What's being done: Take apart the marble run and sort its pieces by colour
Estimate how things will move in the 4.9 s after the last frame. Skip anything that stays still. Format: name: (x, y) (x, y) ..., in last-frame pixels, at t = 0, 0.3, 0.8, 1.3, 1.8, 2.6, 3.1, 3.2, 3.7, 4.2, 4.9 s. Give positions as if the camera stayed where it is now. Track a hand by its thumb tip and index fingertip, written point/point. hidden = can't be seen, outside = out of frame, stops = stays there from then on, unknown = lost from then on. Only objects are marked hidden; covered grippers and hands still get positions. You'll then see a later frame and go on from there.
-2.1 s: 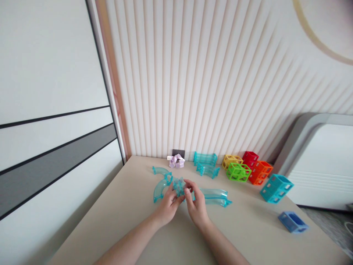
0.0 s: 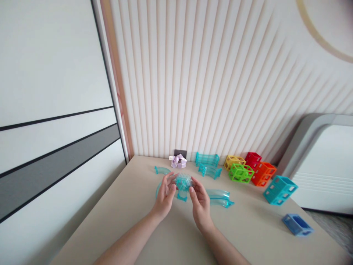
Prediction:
small translucent teal connector piece: (183, 183) (183, 185) (181, 186) (180, 186) (196, 185) (250, 199) stops
curved translucent teal track piece: (158, 191) (158, 191) (158, 191) (158, 191) (158, 191) (158, 191) (158, 191) (158, 191) (161, 184) (162, 183) hidden
curved translucent teal track piece: (181, 196) (181, 196) (181, 196) (181, 196) (181, 196) (181, 196) (181, 196) (181, 196) (173, 186) (175, 190) (175, 190)
left hand: (175, 184)/(175, 176) (177, 186)/(176, 179) (182, 191)/(182, 190) (181, 187)/(181, 186) (174, 181)/(180, 182) (176, 182)/(178, 188) (168, 182)/(171, 179) (168, 184)/(170, 181) (163, 189)/(171, 177) (163, 190)/(170, 177) (166, 191)/(169, 178)
right hand: (191, 187)/(191, 179) (192, 189)/(189, 180) (189, 188)/(188, 180) (180, 194)/(182, 180) (195, 189)/(197, 174) (247, 201)/(253, 190) (246, 199)/(253, 186) (237, 199)/(238, 186) (172, 198)/(168, 187) (180, 203)/(170, 201) (179, 202)/(170, 198)

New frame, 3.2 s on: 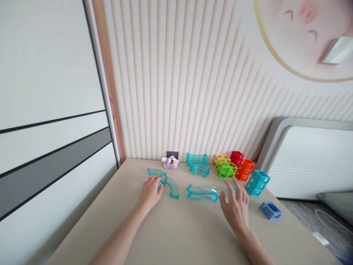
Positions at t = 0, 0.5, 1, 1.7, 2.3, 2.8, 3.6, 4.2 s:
curved translucent teal track piece: (161, 182) (158, 181) (157, 182) hidden hidden (159, 186) (159, 185) (157, 197)
curved translucent teal track piece: (173, 187) (165, 183) (167, 186) (167, 186) (165, 186) (168, 185) stops
left hand: (160, 184)/(163, 181) (156, 189)/(163, 177) (156, 191)/(163, 178) (159, 191)/(162, 178) (158, 193)/(161, 180) (166, 197)/(162, 180) (160, 190)/(159, 187) (160, 194)/(163, 187)
right hand: (222, 193)/(223, 181) (165, 197)/(161, 187) (172, 201)/(163, 200) (171, 200)/(163, 197) (174, 198)/(163, 196) (177, 196)/(167, 193) (178, 191)/(169, 185) (178, 193)/(168, 189)

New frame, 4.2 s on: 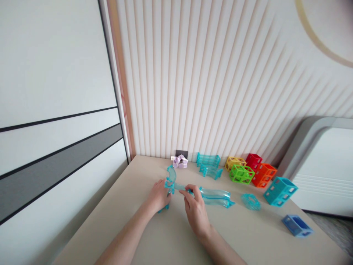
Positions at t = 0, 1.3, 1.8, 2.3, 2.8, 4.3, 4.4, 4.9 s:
curved translucent teal track piece: (166, 197) (172, 189) (172, 182) (172, 183) (173, 185) (170, 187) stops
curved translucent teal track piece: (181, 189) (180, 181) (178, 178) (174, 181) (174, 184) (171, 186) stops
left hand: (169, 194)/(171, 187) (175, 176)/(170, 177) (172, 176)/(171, 174) (168, 172)/(170, 170) (167, 174)/(173, 171) (161, 171)/(167, 170) stops
right hand: (188, 195)/(178, 190) (187, 189)/(183, 184) (181, 192)/(181, 183) (178, 194)/(178, 187) (180, 192)/(176, 189) (176, 199)/(180, 182) (176, 198)/(179, 184) (173, 200)/(178, 185)

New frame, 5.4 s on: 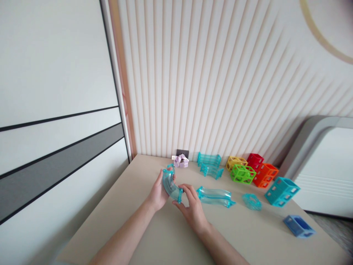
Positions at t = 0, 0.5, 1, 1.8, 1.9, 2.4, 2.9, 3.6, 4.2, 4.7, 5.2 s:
curved translucent teal track piece: (171, 167) (171, 167) (171, 167) (171, 167) (171, 167) (171, 167) (171, 167) (173, 175) (163, 181) (163, 177) (171, 187)
curved translucent teal track piece: (170, 186) (174, 184) (166, 197) (169, 199) stops
curved translucent teal track piece: (171, 185) (175, 183) (167, 195) (169, 198) stops
left hand: (164, 169)/(171, 170) (179, 181)/(177, 175) (174, 196)/(177, 186) (164, 208)/(165, 186) (163, 206)/(163, 187) (165, 204)/(161, 191) (164, 203)/(161, 193) (164, 180)/(172, 176) (149, 178)/(162, 170) (155, 177)/(158, 174) (160, 188)/(164, 178)
right hand: (175, 199)/(178, 188) (180, 195)/(177, 185) (176, 198)/(178, 181) (176, 201)/(174, 193) (175, 201)/(175, 193) (179, 203)/(178, 193) (178, 204)/(176, 193) (178, 204)/(176, 192) (178, 205)/(176, 193) (177, 204)/(176, 192) (179, 199)/(183, 183)

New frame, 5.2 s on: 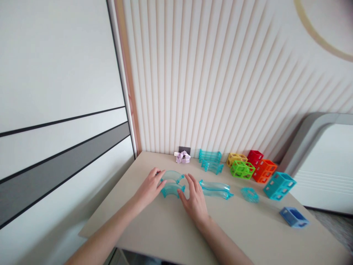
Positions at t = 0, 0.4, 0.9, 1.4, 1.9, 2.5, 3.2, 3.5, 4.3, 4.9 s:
curved translucent teal track piece: (173, 176) (174, 182) (173, 185) (173, 185) (172, 185) (181, 171) (213, 165) (212, 166) (212, 172) (213, 174)
curved translucent teal track piece: (172, 190) (172, 190) (173, 189) (173, 189) (173, 189) (181, 175) (213, 168) (212, 169) (212, 175) (213, 177)
curved translucent teal track piece: (172, 188) (172, 188) (173, 188) (173, 188) (172, 187) (181, 174) (213, 167) (212, 168) (212, 173) (213, 176)
left hand: (164, 179)/(167, 171) (167, 187)/(169, 180) (165, 190)/(165, 179) (165, 193)/(161, 178) (164, 194)/(159, 179) (172, 180)/(168, 166) (206, 171)/(203, 165) (205, 174)/(202, 168) (205, 179)/(203, 172) (197, 174)/(199, 172)
right hand: (181, 189)/(184, 175) (181, 188)/(181, 180) (180, 191)/(181, 183) (179, 193)/(184, 177) (180, 195)/(185, 178) (189, 180)/(194, 167) (219, 173)/(223, 161) (217, 176)/(219, 167) (217, 180)/(219, 172) (230, 181)/(231, 176)

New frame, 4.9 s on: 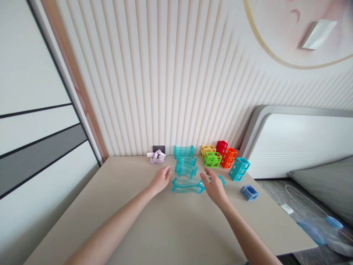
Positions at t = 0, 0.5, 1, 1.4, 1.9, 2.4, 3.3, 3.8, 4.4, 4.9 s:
left hand: (171, 172)/(174, 169) (173, 192)/(175, 179) (174, 188)/(176, 179) (173, 182)/(175, 172) (173, 169)/(176, 166) (175, 171)/(178, 168) (176, 172)/(179, 168) (176, 172)/(179, 169) (164, 169)/(168, 168) (148, 162)/(147, 154)
right hand: (201, 173)/(203, 167) (198, 189)/(200, 177) (197, 190)/(199, 177) (197, 190)/(199, 177) (197, 190)/(199, 177) (197, 190)/(199, 177) (203, 188)/(202, 176) (205, 188)/(204, 175) (206, 191)/(204, 176) (218, 201)/(211, 184)

